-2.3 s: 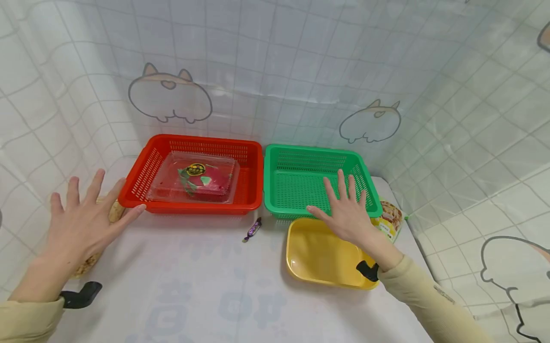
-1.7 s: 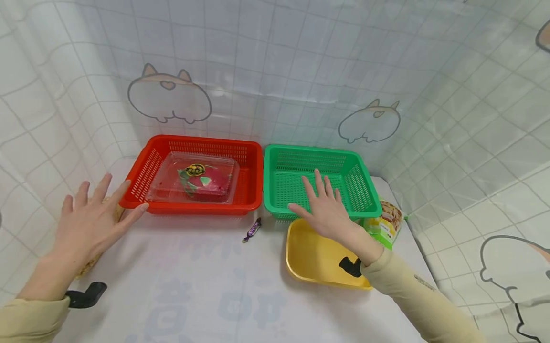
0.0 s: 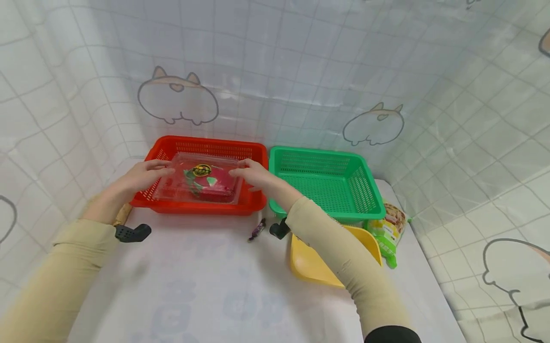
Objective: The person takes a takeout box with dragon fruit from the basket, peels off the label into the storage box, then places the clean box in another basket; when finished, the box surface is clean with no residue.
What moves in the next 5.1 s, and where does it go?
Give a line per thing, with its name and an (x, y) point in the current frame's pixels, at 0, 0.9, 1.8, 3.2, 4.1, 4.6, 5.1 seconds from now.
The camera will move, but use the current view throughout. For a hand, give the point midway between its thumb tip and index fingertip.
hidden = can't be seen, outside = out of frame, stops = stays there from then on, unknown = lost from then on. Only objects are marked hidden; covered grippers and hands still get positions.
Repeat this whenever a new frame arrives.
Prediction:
round black and yellow label sticker: (202, 170) (202, 172) (202, 173) (203, 166) (205, 161) (203, 158) (200, 170)
left hand: (161, 165) (162, 171) (163, 174) (164, 166) (163, 160) (159, 157) (150, 168)
right hand: (224, 169) (218, 174) (222, 176) (226, 167) (232, 160) (233, 157) (233, 169)

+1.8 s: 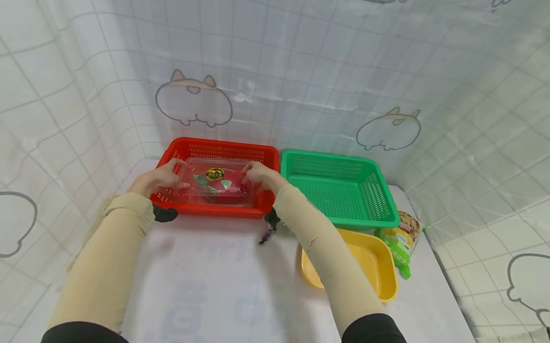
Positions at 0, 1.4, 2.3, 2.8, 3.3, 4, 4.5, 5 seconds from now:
clear plastic box with dragon fruit: (214, 182) (216, 177) (217, 172) (216, 170) (213, 181) (210, 217) (208, 240) (209, 250)
round black and yellow label sticker: (215, 173) (217, 167) (219, 162) (217, 159) (215, 170) (210, 207) (209, 230) (210, 242)
left hand: (178, 174) (178, 166) (178, 160) (175, 157) (166, 168) (160, 203) (162, 227) (166, 238)
right hand: (234, 177) (238, 169) (245, 161) (246, 158) (247, 170) (244, 208) (242, 231) (240, 244)

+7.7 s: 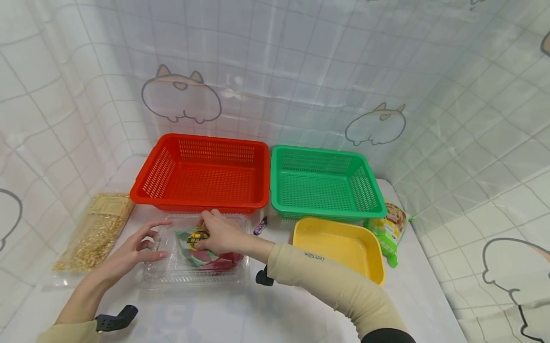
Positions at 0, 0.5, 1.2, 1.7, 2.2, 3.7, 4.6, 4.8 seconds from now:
round black and yellow label sticker: (198, 239) (198, 240) (197, 240) (199, 239) (201, 238) (214, 244) (246, 231) (255, 228)
right hand: (186, 240) (191, 234) (196, 234) (195, 233) (194, 231) (207, 241) (235, 235) (245, 233)

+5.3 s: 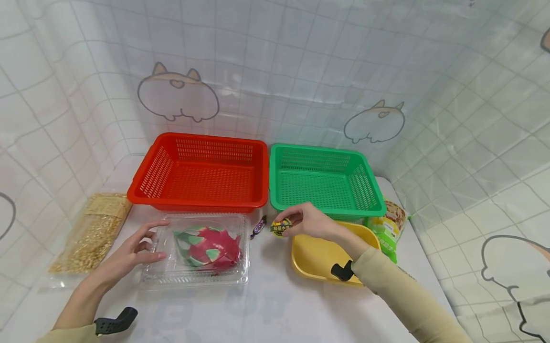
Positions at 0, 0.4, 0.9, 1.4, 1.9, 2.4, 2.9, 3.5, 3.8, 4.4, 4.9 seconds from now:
round black and yellow label sticker: (281, 226) (294, 228) (308, 234) (308, 239) stops
right hand: (271, 231) (284, 232) (299, 238) (301, 242) (300, 241) (299, 241) (295, 242) (294, 241) (295, 242) (301, 242) (304, 243)

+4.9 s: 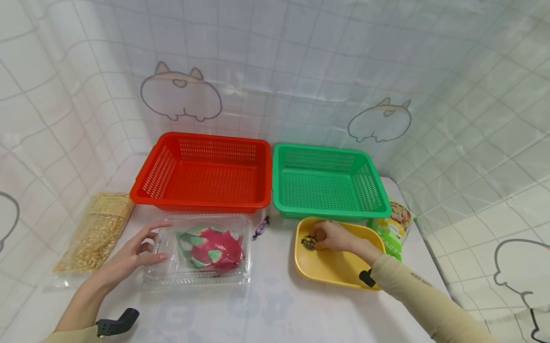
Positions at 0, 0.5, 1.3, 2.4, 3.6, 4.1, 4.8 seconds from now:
right hand: (307, 244) (309, 246) (312, 247) (298, 230) (229, 238) (228, 240) (229, 242)

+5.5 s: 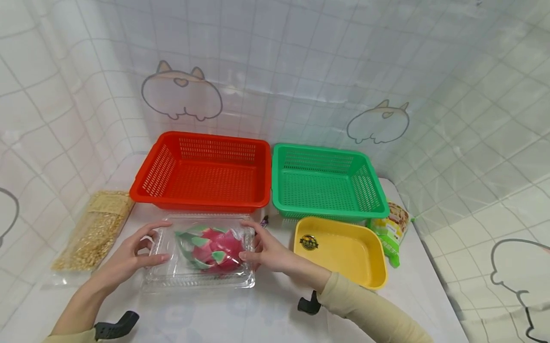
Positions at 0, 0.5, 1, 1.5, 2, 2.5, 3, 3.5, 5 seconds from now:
clear plastic box with dragon fruit: (202, 250) (211, 249) (225, 250) (239, 250) (256, 247) (270, 240) (285, 229) (296, 219) (321, 185)
left hand: (160, 238) (167, 236) (180, 237) (194, 238) (210, 236) (226, 231) (242, 219) (252, 205) (281, 168)
right hand: (230, 242) (242, 238) (256, 237) (272, 236) (289, 233) (305, 229) (320, 221) (330, 211) (348, 174)

